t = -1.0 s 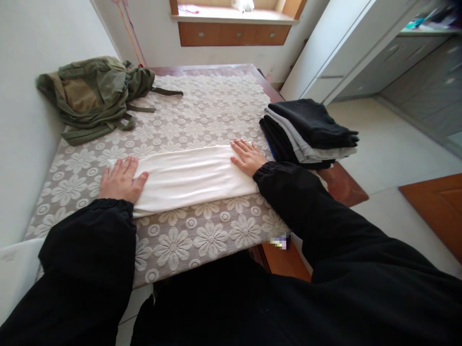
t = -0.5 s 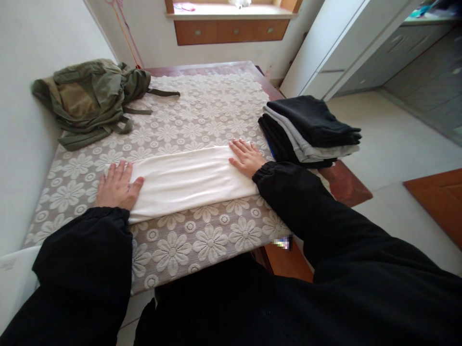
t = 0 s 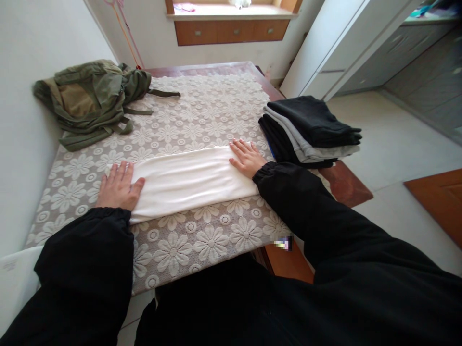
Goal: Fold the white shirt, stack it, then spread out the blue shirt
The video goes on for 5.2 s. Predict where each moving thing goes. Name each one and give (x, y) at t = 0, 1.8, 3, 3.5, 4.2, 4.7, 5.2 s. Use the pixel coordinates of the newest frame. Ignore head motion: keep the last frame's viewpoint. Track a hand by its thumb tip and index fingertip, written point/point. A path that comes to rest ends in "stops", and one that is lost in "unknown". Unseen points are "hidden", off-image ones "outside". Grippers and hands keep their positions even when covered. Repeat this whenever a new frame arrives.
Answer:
white shirt: (186, 181) (183, 184) hidden (165, 188) (202, 182) (197, 182) (192, 185)
left hand: (141, 177)/(130, 165) (123, 185)/(121, 172) unknown
right hand: (230, 159)/(229, 145) (229, 159)/(228, 145) (240, 152)/(232, 145) (239, 153)/(233, 150) (228, 171)/(221, 160) (222, 175)/(216, 165) (196, 170)/(185, 164)

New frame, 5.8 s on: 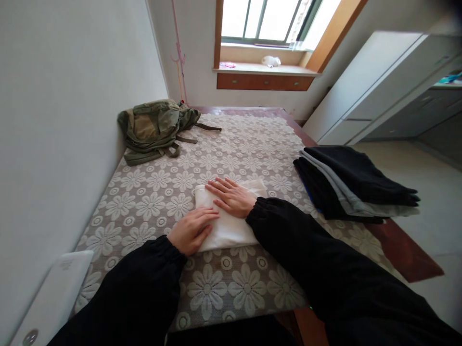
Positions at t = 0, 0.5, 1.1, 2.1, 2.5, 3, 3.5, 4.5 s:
white shirt: (228, 219) (234, 214) (232, 213) (234, 213) (236, 212) (235, 208) (229, 211) (204, 224)
left hand: (210, 226)/(219, 216) (203, 214)/(198, 203) (206, 219)/(206, 204) (212, 216)/(205, 200) (219, 232)/(218, 211) (256, 257)/(253, 232) (185, 204)/(190, 203) (152, 223)/(136, 200)
right hand: (212, 202)/(203, 187) (268, 206)/(272, 199) (257, 210)/(262, 202) (260, 212)/(260, 189) (259, 211)/(259, 187) (254, 214)/(260, 187) (267, 199)/(259, 189) (258, 209)/(250, 206)

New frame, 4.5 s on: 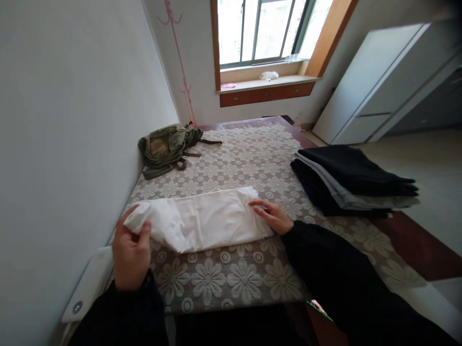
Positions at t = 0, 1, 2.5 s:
white shirt: (202, 220) (231, 214) (230, 242)
left hand: (160, 216)/(150, 200) (207, 233)/(202, 218) (215, 264)/(205, 227)
right hand: (252, 209)/(248, 208) (252, 218)/(254, 194) (255, 251)/(242, 223)

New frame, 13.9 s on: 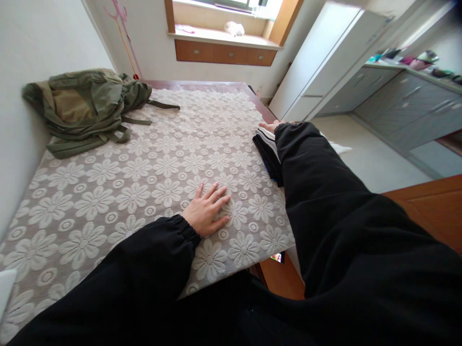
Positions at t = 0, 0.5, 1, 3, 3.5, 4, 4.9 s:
blue patterned shirt: hidden hidden hidden (16, 84) (94, 116) (132, 140) (192, 189)

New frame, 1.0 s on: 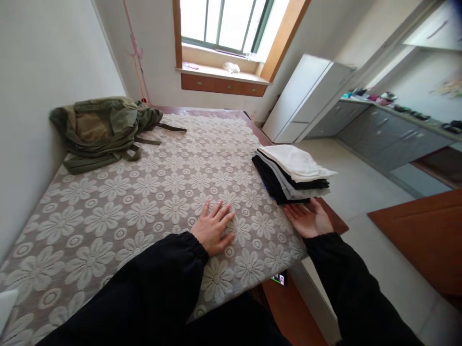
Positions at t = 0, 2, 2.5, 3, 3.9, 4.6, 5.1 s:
blue patterned shirt: hidden (76, 118) (114, 137) (149, 159) (199, 206) (201, 199) (199, 200)
right hand: (307, 201)/(301, 202) (113, 111)/(114, 104) (130, 168)/(128, 141) (151, 153)/(154, 152) (214, 207)/(211, 193) (251, 162)/(249, 163) (217, 215)/(211, 198)

